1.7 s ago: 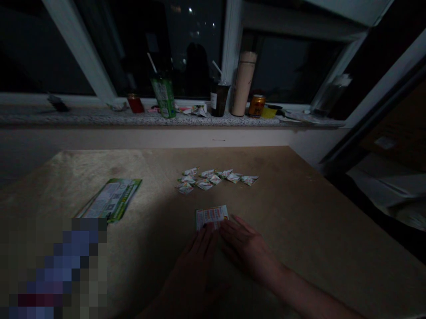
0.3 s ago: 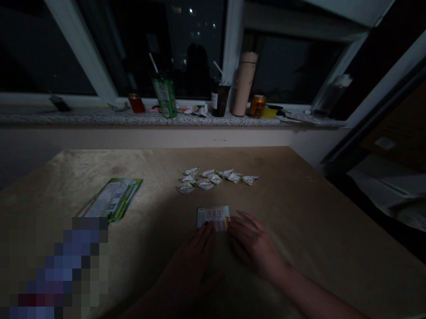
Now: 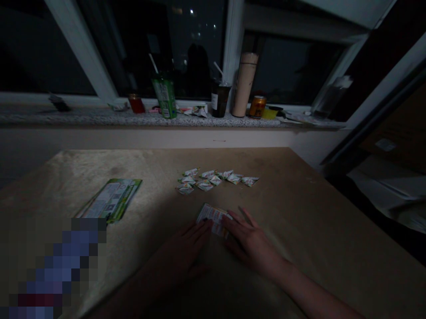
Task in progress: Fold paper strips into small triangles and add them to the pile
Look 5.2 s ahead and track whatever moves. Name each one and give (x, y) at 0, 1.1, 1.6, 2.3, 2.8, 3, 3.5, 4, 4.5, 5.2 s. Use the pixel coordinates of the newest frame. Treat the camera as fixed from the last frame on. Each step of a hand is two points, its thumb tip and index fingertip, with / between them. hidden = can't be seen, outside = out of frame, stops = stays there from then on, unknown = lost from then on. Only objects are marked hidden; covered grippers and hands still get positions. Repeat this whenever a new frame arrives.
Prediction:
left hand: (207, 268)/(214, 231) (205, 245)/(211, 229) (201, 233)/(210, 231) (203, 242)/(211, 219) (212, 254)/(214, 222) (211, 254)/(214, 220) (212, 256)/(213, 221) (212, 258)/(214, 222) (213, 262)/(215, 221) (208, 260)/(214, 222)
right hand: (228, 243)/(219, 223) (227, 248)/(216, 232) (219, 243)/(216, 234) (212, 210)/(211, 207) (212, 211)/(212, 209) (212, 211)/(211, 209) (212, 212)/(211, 209) (211, 212)/(209, 209) (217, 226)/(209, 216) (225, 249)/(214, 229)

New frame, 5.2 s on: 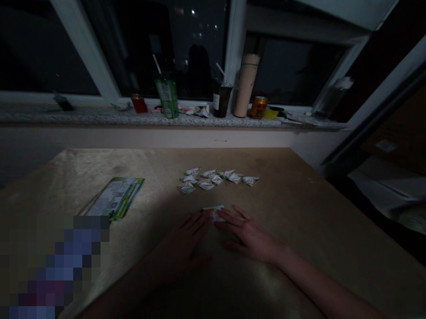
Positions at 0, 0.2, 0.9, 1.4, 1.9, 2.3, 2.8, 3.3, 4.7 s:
right hand: (226, 247)/(215, 227) (225, 242)/(214, 226) (219, 241)/(210, 227) (223, 231)/(216, 226) (225, 227)/(220, 225) (228, 226)/(222, 226) (229, 225)/(223, 224) (228, 226)/(221, 223) (226, 228)/(219, 224)

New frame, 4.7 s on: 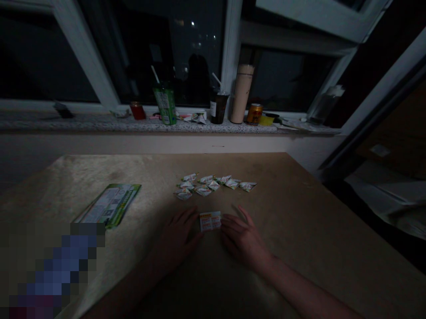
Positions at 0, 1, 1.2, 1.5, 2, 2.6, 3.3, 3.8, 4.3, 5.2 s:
left hand: (201, 232)/(200, 214) (202, 229)/(210, 222) (204, 230)/(212, 223) (203, 231)/(211, 221) (203, 239)/(211, 224) (204, 266)/(216, 231) (203, 271)/(216, 230) (208, 266)/(216, 230) (211, 264)/(217, 229) (201, 267)/(212, 233)
right hand: (223, 235)/(216, 231) (227, 230)/(217, 219) (224, 232)/(214, 223) (221, 235)/(218, 234) (221, 238)/(220, 243) (219, 249)/(216, 242) (220, 228)/(224, 230) (219, 227)/(224, 230) (220, 226)/(223, 227) (221, 227)/(221, 227)

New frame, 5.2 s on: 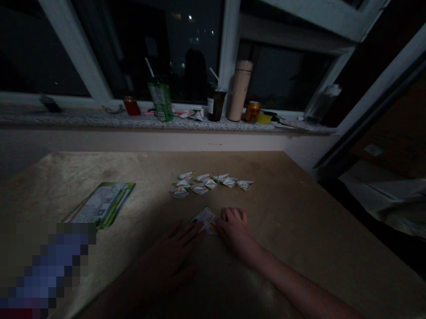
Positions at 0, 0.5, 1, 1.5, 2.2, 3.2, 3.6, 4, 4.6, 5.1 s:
printed paper strip: (206, 221) (205, 220) (206, 220) (208, 221) (210, 222) (211, 223) (208, 222) (205, 225) (204, 227) (207, 232)
left hand: (197, 267)/(208, 233) (198, 270)/(209, 232) (196, 269)/(209, 234) (194, 267)/(207, 234) (194, 264)/(207, 235) (194, 264)/(207, 236) (197, 253)/(206, 235) (197, 243)/(203, 237) (193, 246)/(209, 242) (191, 237)/(203, 224)
right hand: (217, 226)/(217, 226) (211, 244)/(208, 237) (214, 242)/(209, 237) (215, 242)/(208, 238) (222, 240)/(217, 240) (228, 239)/(222, 241) (220, 241)/(217, 238) (217, 241)/(215, 240) (214, 243)/(214, 243) (219, 239)/(214, 238)

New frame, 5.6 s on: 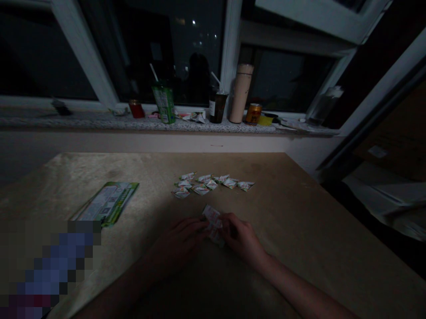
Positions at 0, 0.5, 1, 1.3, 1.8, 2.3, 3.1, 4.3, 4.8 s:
left hand: (197, 240)/(210, 234) (205, 255)/(218, 234) (203, 254)/(214, 232) (205, 263)/(213, 233) (205, 252)/(212, 240) (201, 245)/(210, 235) (215, 272)/(219, 232) (212, 279)/(218, 233) (214, 280)/(222, 234)
right hand: (222, 230)/(218, 222) (221, 230)/(213, 223) (227, 233)/(213, 224) (221, 241)/(217, 236) (216, 249)/(219, 245) (216, 234)/(221, 234) (218, 227)/(222, 232) (220, 228)/(221, 227) (221, 232)/(221, 229)

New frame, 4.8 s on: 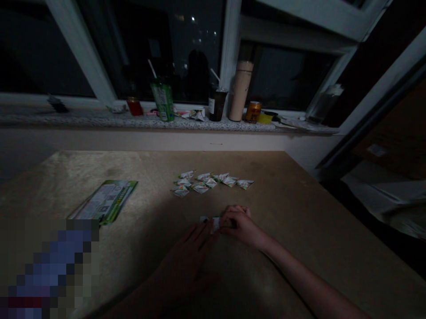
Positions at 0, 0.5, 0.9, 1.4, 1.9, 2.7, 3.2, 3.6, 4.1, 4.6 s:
left hand: (213, 277)/(221, 232) (214, 279)/(221, 231) (214, 278)/(221, 231) (213, 277)/(221, 232) (212, 276)/(219, 231) (214, 282)/(218, 233) (214, 281)/(218, 232) (212, 278)/(217, 231) (211, 269)/(210, 234) (212, 270)/(205, 232)

